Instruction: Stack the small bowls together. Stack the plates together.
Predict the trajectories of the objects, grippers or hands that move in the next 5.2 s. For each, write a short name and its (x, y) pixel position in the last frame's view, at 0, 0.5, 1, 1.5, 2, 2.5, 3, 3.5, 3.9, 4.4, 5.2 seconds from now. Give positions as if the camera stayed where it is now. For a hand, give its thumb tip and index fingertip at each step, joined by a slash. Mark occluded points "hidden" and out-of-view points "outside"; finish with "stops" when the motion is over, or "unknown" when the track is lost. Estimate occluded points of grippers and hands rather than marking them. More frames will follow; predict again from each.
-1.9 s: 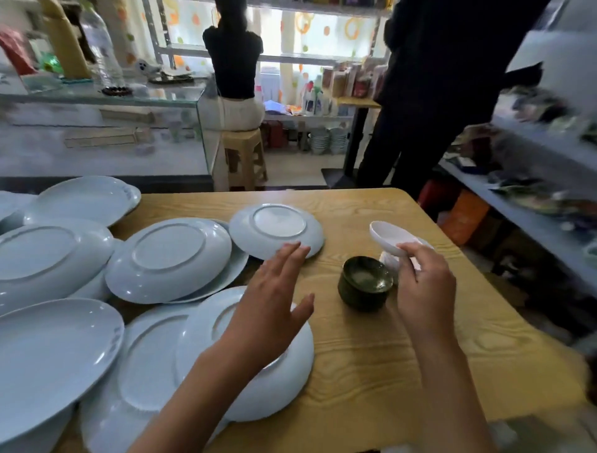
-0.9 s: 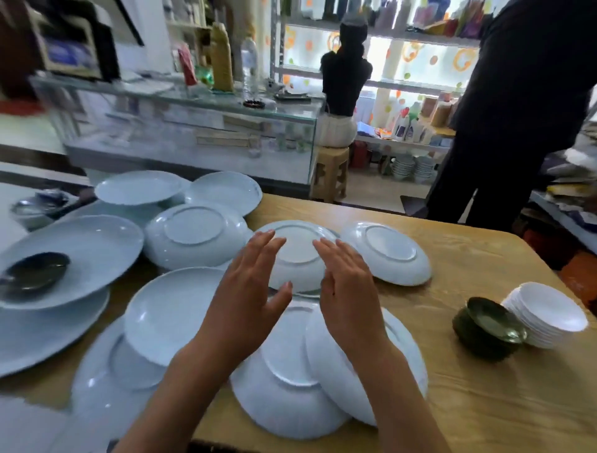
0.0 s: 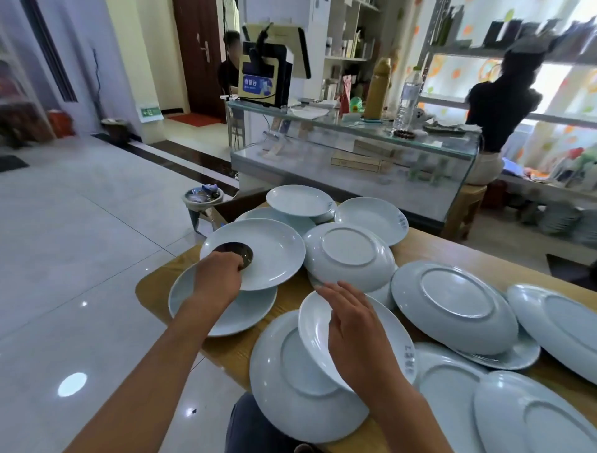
small dark green bowl: (233, 254) (358, 250) (593, 347) outside outside outside outside outside stops
pale blue plate: (539, 425) (539, 425) (539, 425) (539, 425) (539, 425) (539, 425) (539, 425) (539, 425) (539, 425) outside outside
left hand: (237, 266)/(241, 258) (356, 278)/(362, 262) (591, 390)/outside outside outside outside outside outside outside outside outside
right hand: (335, 311)/(317, 279) (391, 304)/(402, 266) outside outside outside outside outside outside outside outside outside

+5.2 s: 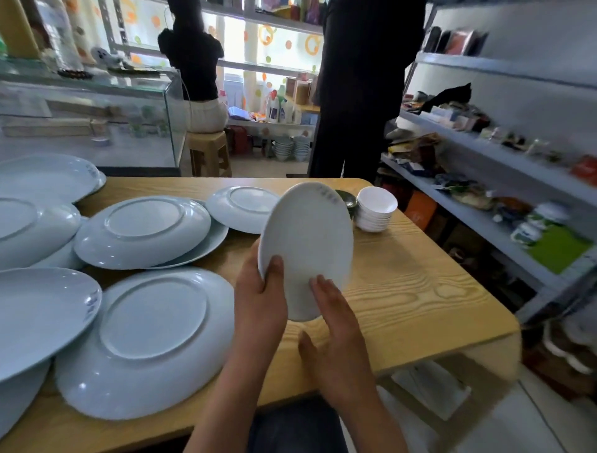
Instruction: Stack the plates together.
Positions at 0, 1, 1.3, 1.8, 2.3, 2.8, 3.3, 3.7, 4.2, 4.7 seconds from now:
pale blue plate: (307, 248) (423, 276) stops
pale blue plate: (147, 338) (147, 338) (147, 338) (162, 333) (241, 333) (288, 340) (313, 260) (302, 270) (322, 295) (314, 299)
left hand: (278, 254)/(279, 232) (352, 325)/(350, 293) (316, 335)/(321, 301) (201, 363)/(181, 315) (281, 380)/(262, 330) (287, 433)/(302, 352) (283, 309)/(284, 259) (273, 280)/(277, 267) (262, 268)/(252, 246) (251, 235)/(261, 214)
right hand: (301, 332)/(312, 278) (440, 327)/(418, 294) (376, 340)/(363, 304) (252, 336)/(237, 303) (300, 333)/(287, 303) (363, 344)/(351, 305) (321, 356)/(315, 303) (316, 349)/(305, 309) (346, 352)/(321, 329) (333, 290)/(307, 272)

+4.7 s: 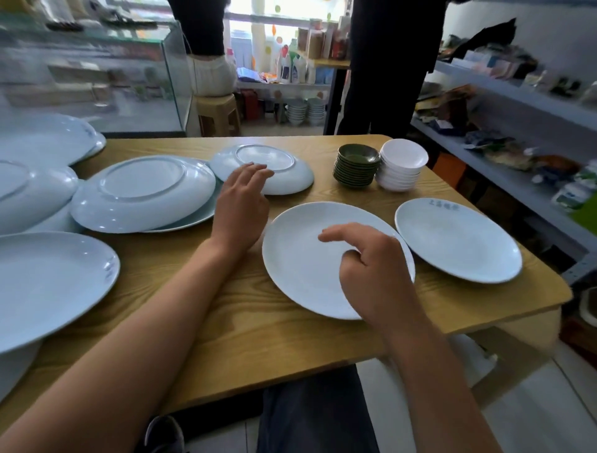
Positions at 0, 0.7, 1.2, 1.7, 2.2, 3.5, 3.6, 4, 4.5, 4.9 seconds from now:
pale blue plate: (266, 166) (269, 166) (278, 114) (310, 142) (350, 257) (329, 284) stops
pale blue plate: (49, 288) (49, 288) (49, 288) (49, 288) (49, 288) (49, 288) (49, 288) (28, 288) (104, 214) (303, 180)
left hand: (257, 193)/(268, 169) (271, 192)/(275, 161) (246, 145)/(246, 111) (274, 175)/(273, 158) (282, 202)/(262, 178) (46, 346)/(52, 299) (31, 359)/(53, 322) outside/(22, 329) (86, 288)/(96, 262) (294, 248)/(308, 209)
right hand: (351, 250)/(321, 230) (334, 218)/(315, 201) (309, 215)/(306, 187) (304, 228)/(294, 185) (355, 322)/(340, 288) (142, 320)/(122, 272) (147, 317)/(134, 272) (156, 312)/(148, 269) (127, 289)/(136, 208) (313, 238)/(326, 217)

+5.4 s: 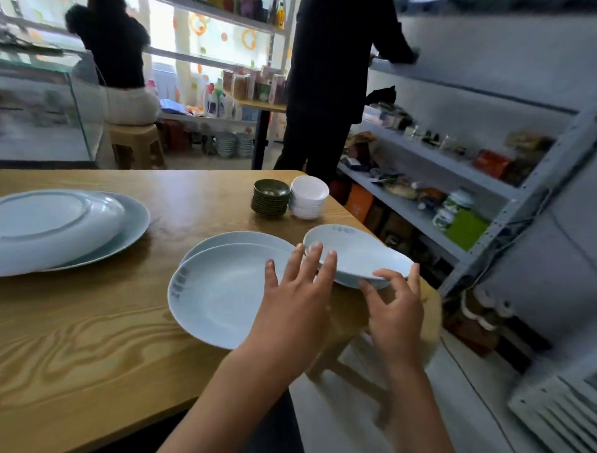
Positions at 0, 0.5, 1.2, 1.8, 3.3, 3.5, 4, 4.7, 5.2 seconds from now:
pale blue plate: (361, 254) (341, 275) stops
pale blue plate: outside outside outside outside outside outside (83, 213) (353, 234) (351, 240)
left hand: (334, 299)/(338, 237) (350, 301)/(350, 251) (112, 317)/(100, 260) outside outside outside outside (252, 274)/(264, 247) (257, 262)/(266, 236)
right hand: (359, 281)/(369, 273) (350, 295)/(376, 275) (118, 297)/(120, 235) outside outside outside (114, 309)/(108, 281) (362, 259)/(360, 251) (367, 271)/(356, 264)

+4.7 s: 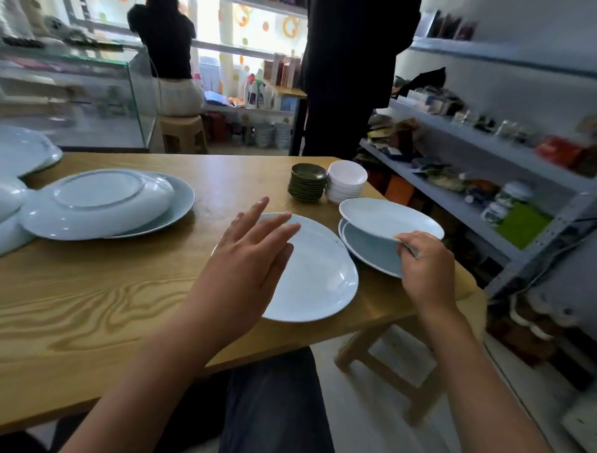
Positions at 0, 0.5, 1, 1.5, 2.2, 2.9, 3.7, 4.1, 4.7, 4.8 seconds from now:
pale blue plate: (97, 203) (97, 203) (97, 203) (97, 203) (68, 187) outside (249, 207) (259, 226) (230, 216) (200, 206)
pale blue plate: (180, 199) (180, 199) (180, 199) (180, 199) (180, 199) (180, 199) (180, 199) (180, 199) (122, 204) (122, 203)
left hand: (288, 246)/(299, 222) (292, 235)/(302, 212) (180, 234)/(187, 209) (85, 241)/(83, 188) (36, 226)/(47, 187) (5, 165)/outside (202, 173)/(220, 212) (179, 216)/(176, 203) (140, 231)/(150, 215) (137, 231)/(149, 212)
right hand: (400, 243)/(397, 235) (404, 256)/(393, 250) (298, 232)/(294, 217) (112, 237)/(100, 225) (124, 239)/(103, 233) (135, 182)/(136, 147) (314, 177)/(304, 170) (300, 193)/(288, 192) (295, 189)/(292, 182) (277, 185)/(273, 174)

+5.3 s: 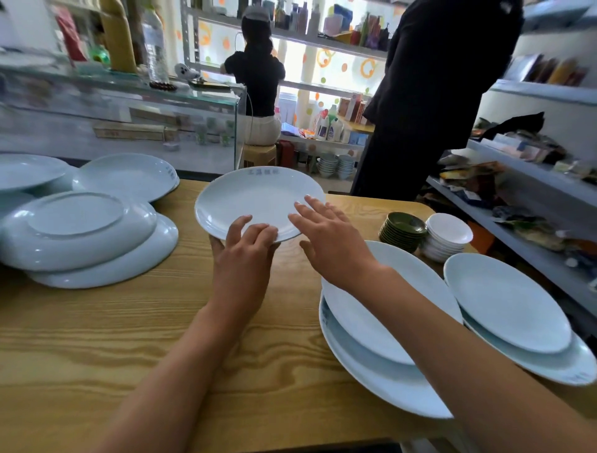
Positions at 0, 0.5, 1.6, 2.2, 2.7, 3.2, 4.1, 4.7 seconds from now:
pale blue plate: (260, 204) (334, 222) (391, 322) (395, 317) stops
pale blue plate: (76, 229) (76, 229) (76, 229) (76, 229) (76, 229) (97, 235) (114, 266) (152, 222)
pale blue plate: (126, 262) (126, 262) (126, 262) (126, 262) (126, 262) (126, 262) (14, 307) (77, 296)
left hand: (274, 246)/(272, 231) (290, 250)/(289, 207) (311, 272)/(304, 232) (227, 284)/(231, 246) (89, 278)/(77, 229) (71, 287)/(83, 240) (80, 301)/(110, 260) (77, 246)/(115, 215)
right hand: (305, 238)/(289, 210) (359, 261)/(347, 248) (480, 411)/(421, 350) (288, 328)/(248, 285) (189, 275)/(170, 249) (197, 276)/(183, 249) (207, 275)/(193, 250) (188, 266)/(167, 209)

